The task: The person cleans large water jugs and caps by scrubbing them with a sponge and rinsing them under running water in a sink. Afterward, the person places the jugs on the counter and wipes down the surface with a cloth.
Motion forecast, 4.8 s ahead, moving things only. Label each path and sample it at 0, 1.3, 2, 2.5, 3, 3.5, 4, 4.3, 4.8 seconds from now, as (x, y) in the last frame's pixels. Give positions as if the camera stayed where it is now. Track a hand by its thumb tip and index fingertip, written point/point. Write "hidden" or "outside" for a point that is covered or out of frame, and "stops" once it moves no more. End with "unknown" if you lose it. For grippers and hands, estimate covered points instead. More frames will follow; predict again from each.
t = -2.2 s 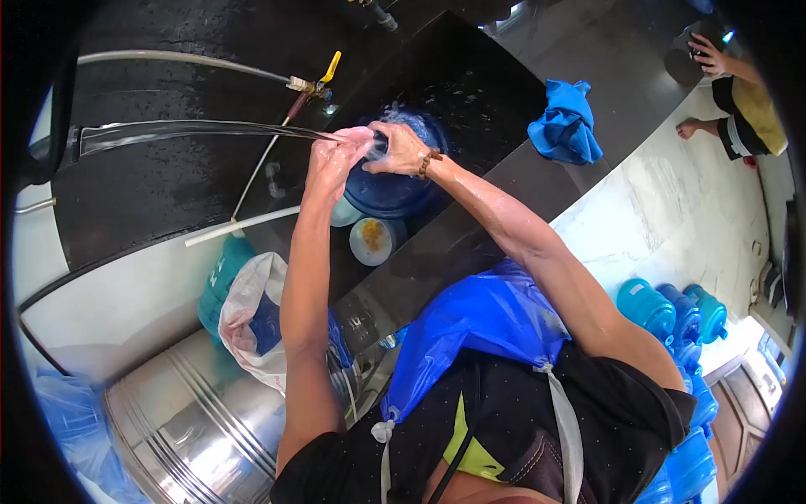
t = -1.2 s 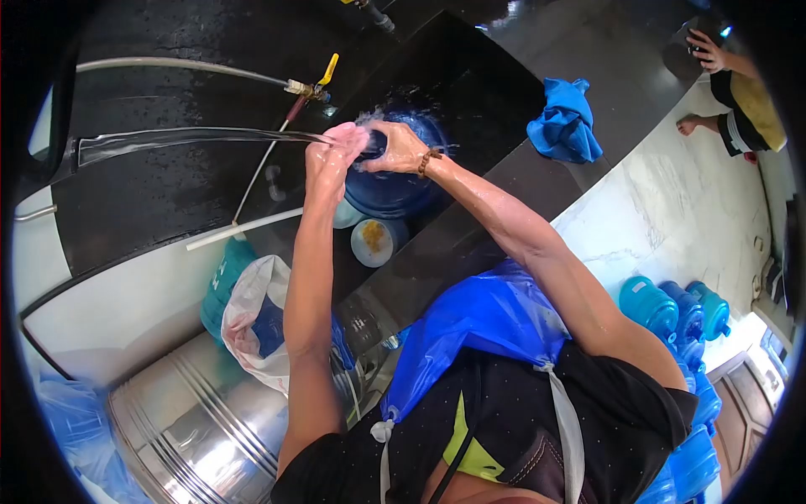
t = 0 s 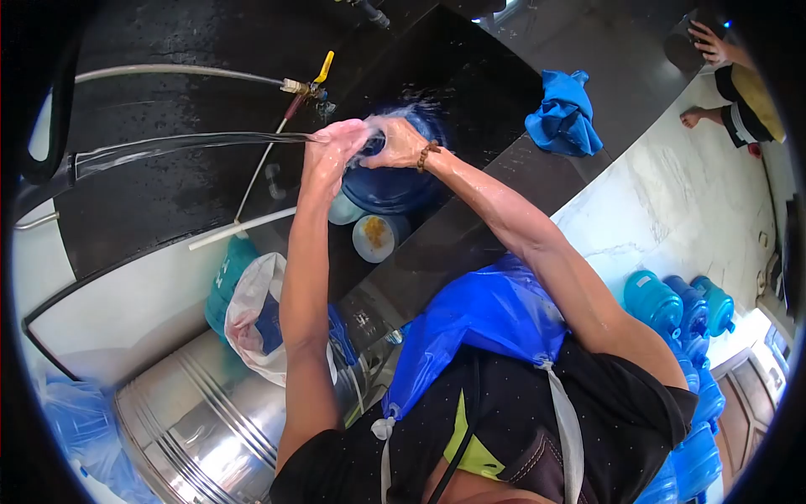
blue water jug marked MOLLY: (393, 166) (395, 163) (388, 163) (381, 169) (374, 177) (361, 195) (238, 327) (259, 308) (326, 166)
left hand: (351, 134)/(359, 124) (357, 139)/(363, 123) (359, 137)/(358, 124) (382, 156)/(367, 128) (371, 162)/(361, 130) (321, 178)/(321, 182) (178, 397)/(166, 395) (207, 391)/(206, 383) (310, 216)/(316, 197)
right hand: (366, 162)/(361, 131) (369, 156)/(367, 122) (362, 159)/(358, 128) (322, 9)/outside outside (395, 78)/(403, 86) (314, 166)/(314, 165) (330, 186)/(344, 160) (270, 155)/(339, 27)

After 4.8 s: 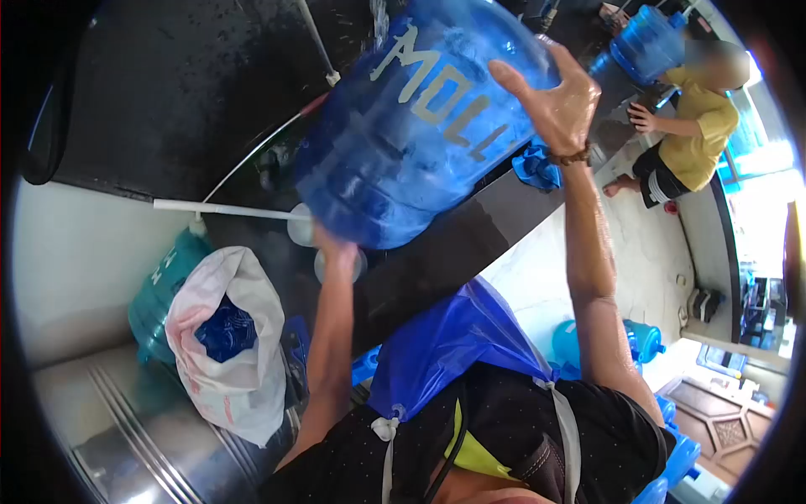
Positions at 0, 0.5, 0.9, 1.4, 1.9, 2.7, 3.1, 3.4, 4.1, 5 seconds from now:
blue water jug marked MOLLY: (416, 126) (472, 108) (477, 108) (480, 102) (516, 99) (643, 244) (626, 246) (640, 182) (634, 93) (602, 9)
left hand: (322, 198)/(329, 184) (424, 144)/(440, 134) (427, 142)/(444, 135) (435, 136)/(453, 130) (439, 143)/(457, 137) (612, 274)/(613, 270) (628, 266)/(626, 266) (623, 220)/(622, 223) (611, 120)/(609, 125) (577, 103)/(575, 106)
right hand: (488, 66)/(535, 42) (501, 50)/(553, 4) (526, 40)/outside (541, 34)/outside (635, 79)/(697, 42) (689, 406)/(732, 381) (704, 398)/(726, 374) (735, 301)/(764, 267) (726, 124)/(739, 95) (644, 1)/outside

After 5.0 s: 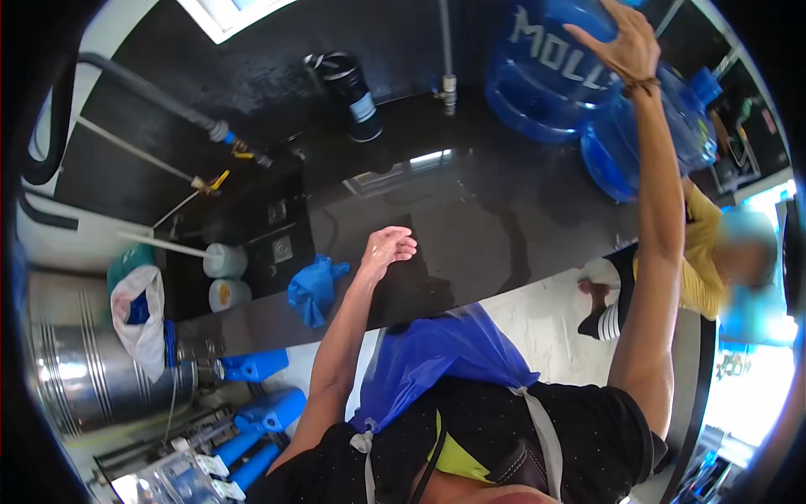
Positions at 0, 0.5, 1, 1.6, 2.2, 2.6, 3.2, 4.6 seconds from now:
blue cloth: (315, 290) (315, 290) (315, 290) (315, 290) (315, 290) (315, 290) (315, 290) (220, 280)
black flask: (350, 97) (350, 97) (350, 97) (353, 84) (477, 161) (520, 218) (375, 140) (376, 129)
left hand: (404, 231)/(410, 233) (392, 226)/(398, 228) (388, 215)/(371, 198) (329, 271)/(323, 259) (460, 171)/(458, 146) (313, 153)/(295, 144) (326, 280)/(299, 260) (210, 281)/(219, 265)
right hand: (577, 29)/(605, 0) (578, 23)/outside (458, 60)/(466, 36) (330, 98)/(366, 71) (447, 168)/(487, 130) (505, 218)/(536, 199) (355, 144)/(389, 103) (209, 286)/(211, 281)

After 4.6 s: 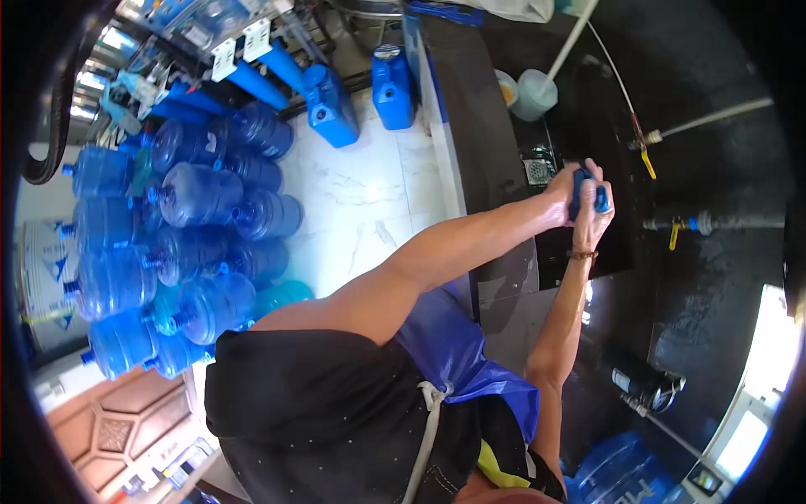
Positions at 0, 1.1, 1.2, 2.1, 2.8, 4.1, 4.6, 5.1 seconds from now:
teal water jug: hidden (250, 379) (250, 379) (250, 379) (249, 377) (290, 350) (298, 242) (440, 29)
small blue jug cap: hidden (231, 396) (231, 396) (231, 396) (226, 397) hidden (251, 256) outside
blue cloth: (586, 194) (567, 320) (567, 342) hidden hidden (573, 340) stops
left hand: (581, 165)/(595, 184) (360, 290)/(353, 294) (334, 317)/(331, 319) (290, 408)/(289, 406) (238, 392)/(227, 394) (284, 372)/(274, 368) (266, 263)/(255, 249) outside
right hand: (585, 179)/(585, 174) (546, 316)/(580, 305) (545, 316)/(578, 308) (315, 322)/(318, 310) (298, 332)/(304, 326) outside (201, 445)/(203, 426) (470, 224)/(469, 224)

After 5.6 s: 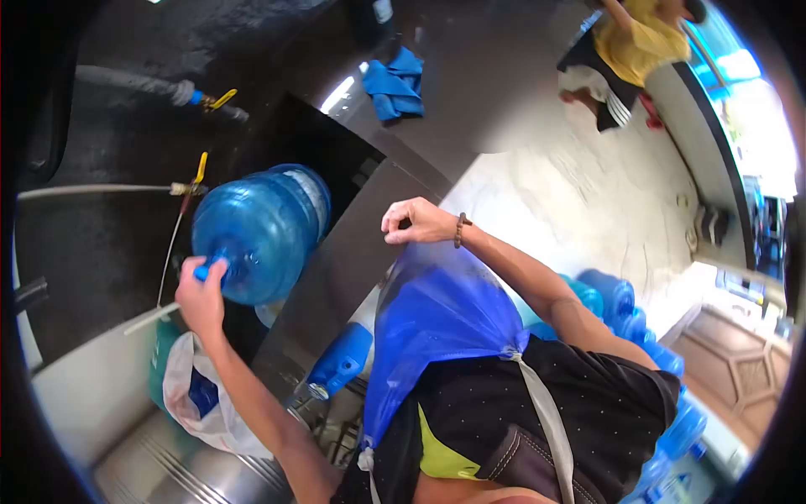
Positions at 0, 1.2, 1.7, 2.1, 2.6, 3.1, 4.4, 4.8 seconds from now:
teal water jug: (261, 233) (284, 219) (278, 231) (284, 215) (292, 212) stops
small blue jug cap: (205, 271) hidden hidden (197, 289) (180, 253) (172, 160) (164, 278) (153, 281)
blue cap opener tool: hidden (237, 410) (234, 336) (238, 245) (192, 367) (235, 397) hidden hidden
yellow valve lever on gray pipe: (223, 100) (223, 100) (223, 100) (223, 100) (223, 100) (229, 94) (189, 111) (189, 111)
left hand: (219, 263)/(204, 260) (268, 402)/(251, 408) (259, 338)/(256, 324) (265, 254)/(266, 241) (227, 366)/(216, 360) (254, 395)/(236, 396) (182, 285)/(185, 275) (177, 239)/(179, 220)
right hand: (391, 242)/(396, 239) (232, 195)/(236, 175) (231, 200)/(238, 220) (241, 186)/(242, 213) (248, 144)/(233, 181) (207, 103)/(214, 106) (190, 236)/(191, 230) (193, 248)/(188, 238)

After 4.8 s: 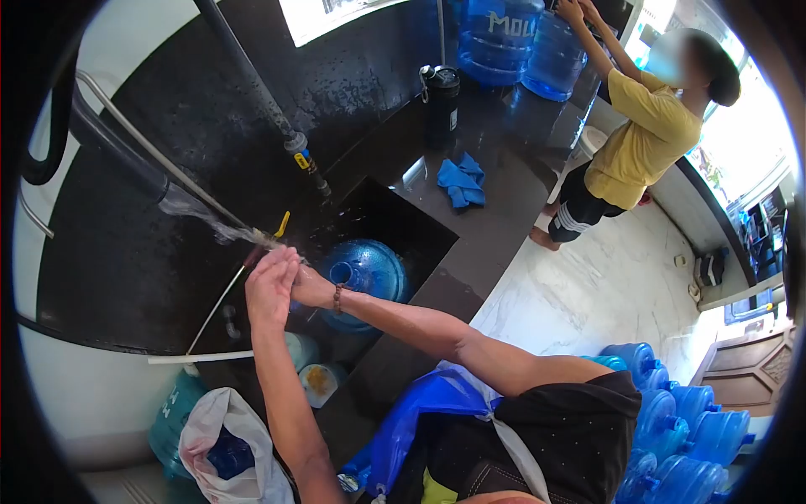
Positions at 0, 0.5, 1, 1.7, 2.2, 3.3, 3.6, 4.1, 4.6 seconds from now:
small blue jug cap: (293, 267) (294, 249) (311, 286) (315, 276) (314, 273) (298, 266) (297, 266) (291, 256) (286, 249)
yellow valve lever on gray pipe: (301, 160) (301, 160) (301, 160) (301, 160) (301, 160) (301, 160) (301, 160) (301, 158) (327, 162)
left hand: (281, 264)/(282, 249) (298, 250)/(286, 239) (312, 285)/(315, 271) (297, 263)/(300, 257) (305, 265)/(303, 263) (296, 266)/(289, 275) (298, 264)/(292, 259) (293, 258)/(289, 245) (290, 251)/(286, 235)
right hand: (282, 285)/(274, 276) (294, 249)/(294, 247) (311, 280)/(299, 278) (316, 267)/(314, 271) (316, 270)/(310, 266) (307, 280)/(293, 267) (291, 207)/(298, 184) (288, 163)/(303, 159) (322, 154)/(320, 169)

